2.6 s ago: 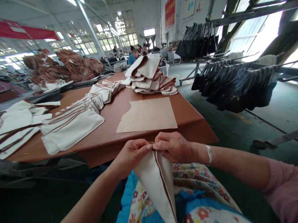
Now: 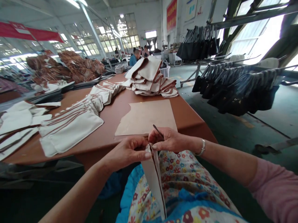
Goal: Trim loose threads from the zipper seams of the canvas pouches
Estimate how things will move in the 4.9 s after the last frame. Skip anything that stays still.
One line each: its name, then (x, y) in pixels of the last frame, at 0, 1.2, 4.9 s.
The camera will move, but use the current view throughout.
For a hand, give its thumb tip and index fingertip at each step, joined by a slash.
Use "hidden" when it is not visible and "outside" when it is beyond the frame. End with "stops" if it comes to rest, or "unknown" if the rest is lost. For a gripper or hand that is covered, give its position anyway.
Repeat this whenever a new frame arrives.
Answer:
thin metal tool with red handle: (160, 133) (169, 145) (156, 119)
left hand: (152, 155)/(152, 155) (152, 141)/(154, 151) unknown
right hand: (153, 150)/(151, 144) (160, 148)/(159, 151) (155, 120)/(155, 123)

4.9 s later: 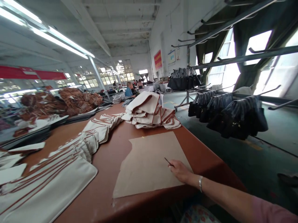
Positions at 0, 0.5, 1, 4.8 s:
thin metal tool with red handle: (170, 164) (156, 151) hidden hidden
right hand: (171, 166)/(170, 169) (157, 150)/(154, 151) (136, 147)/(135, 144) (161, 138)/(163, 140)

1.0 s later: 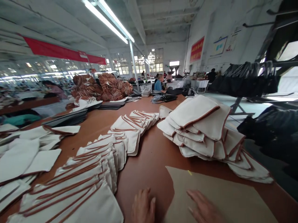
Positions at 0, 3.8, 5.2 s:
left hand: (151, 199)/(150, 190) outside unknown
right hand: (193, 206)/(187, 192) outside outside

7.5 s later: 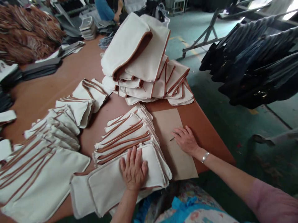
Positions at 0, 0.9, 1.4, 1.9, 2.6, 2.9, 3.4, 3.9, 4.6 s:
thin metal tool with red handle: (176, 137) (198, 202) hidden hidden outside outside outside outside outside
fanned stack of cream canvas pouches: (128, 146) (127, 177) stops
cream canvas pouch with brown zipper: (126, 177) (128, 207) hidden hidden outside outside outside outside outside
left hand: (144, 162)/(139, 150) (152, 206)/(155, 196) unknown
right hand: (176, 139)/(172, 134) (200, 209)/(196, 202) unknown

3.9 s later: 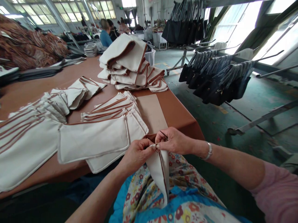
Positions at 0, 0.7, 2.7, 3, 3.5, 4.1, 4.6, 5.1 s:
thin metal tool with red handle: (164, 136) (168, 167) (143, 140) (151, 130) (161, 133) (166, 137) (176, 132) (151, 154)
cream canvas pouch with brown zipper: (159, 170) (157, 172) (152, 190) (152, 187) (158, 182) (159, 174) (160, 169) (133, 215)
left hand: (156, 146)/(153, 154) (157, 148)/(153, 157) (139, 174)/(127, 180) (135, 179)/(127, 185) (157, 152)/(159, 166) (159, 157)/(155, 163) (147, 168)/(144, 166) (152, 170)/(151, 171)
right hand: (158, 148)/(159, 147) (162, 155)/(157, 153) (139, 164)/(155, 162) (151, 147)/(156, 154) (158, 153)/(161, 155) (164, 159)/(164, 156) (170, 156)/(170, 151) (145, 174)/(135, 149)

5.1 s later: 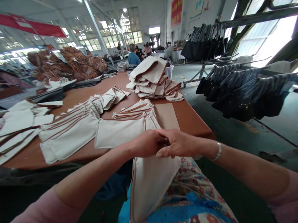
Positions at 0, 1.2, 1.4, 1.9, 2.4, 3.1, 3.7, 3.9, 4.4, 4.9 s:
thin metal tool with red handle: (167, 142) (173, 132) (176, 131) (180, 133) (184, 136) (186, 161) (185, 160) (181, 135) (178, 130) (184, 159)
cream canvas pouch with brown zipper: (151, 180) (165, 164) (166, 165) (174, 171) (177, 188) (174, 172) (168, 164) (167, 161) stops
left hand: (167, 154)/(166, 155) (159, 152)/(157, 146) (159, 146)/(160, 144) (172, 145)/(172, 148) (171, 152)/(169, 156) (166, 149)/(170, 151) (169, 143)/(165, 150) (167, 142)/(163, 150) (165, 142)/(160, 147) (161, 143)/(158, 147)
right hand: (162, 154)/(155, 138) (161, 145)/(163, 147) (164, 141)/(165, 144) (174, 147)/(177, 144) (177, 149)/(176, 149) (177, 150)/(173, 149) (175, 149)/(171, 145) (173, 138)/(174, 144) (169, 134)/(171, 140) (173, 151)/(173, 162)

